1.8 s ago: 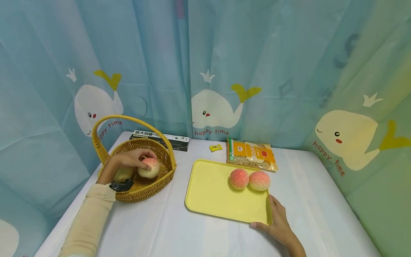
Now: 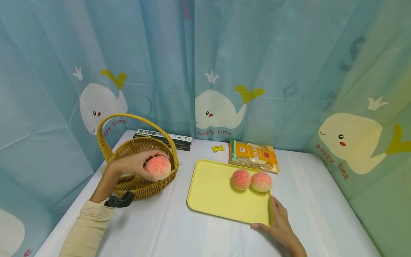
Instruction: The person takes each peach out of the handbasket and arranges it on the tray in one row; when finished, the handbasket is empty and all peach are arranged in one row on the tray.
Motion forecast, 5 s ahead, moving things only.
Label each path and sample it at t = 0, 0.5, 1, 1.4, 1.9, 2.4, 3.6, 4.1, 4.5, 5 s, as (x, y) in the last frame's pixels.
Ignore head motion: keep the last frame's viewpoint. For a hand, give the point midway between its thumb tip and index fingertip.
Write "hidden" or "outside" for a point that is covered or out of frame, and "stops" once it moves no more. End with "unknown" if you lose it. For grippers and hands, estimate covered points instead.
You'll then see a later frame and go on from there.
pink and cream peach: (159, 168) (173, 176) (189, 182) (201, 184) (210, 180) (218, 175) (221, 176) stops
left hand: (170, 170) (184, 178) (201, 184) (213, 186) (221, 182) (228, 175) (231, 176) stops

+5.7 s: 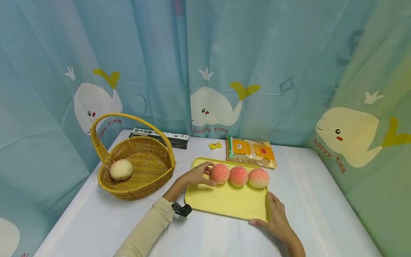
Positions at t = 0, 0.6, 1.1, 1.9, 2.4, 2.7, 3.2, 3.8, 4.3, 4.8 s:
left hand: (223, 174) (213, 173) (201, 181) (166, 165) (146, 154) (141, 153) (141, 154) (138, 164) (142, 168) (142, 168)

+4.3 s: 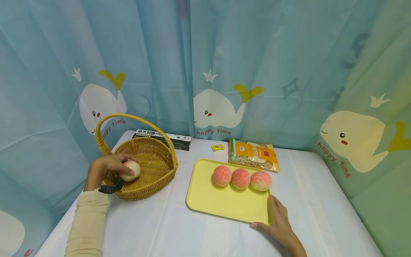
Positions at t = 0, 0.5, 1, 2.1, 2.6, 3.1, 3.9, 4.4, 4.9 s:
pink and cream peach: (130, 171) (130, 170) (133, 161) (148, 163) (164, 171) (182, 176) (200, 175) (204, 172) (205, 172)
left hand: (144, 168) (144, 168) (147, 160) (162, 164) (178, 171) (195, 176) (212, 175) (215, 172) (215, 172)

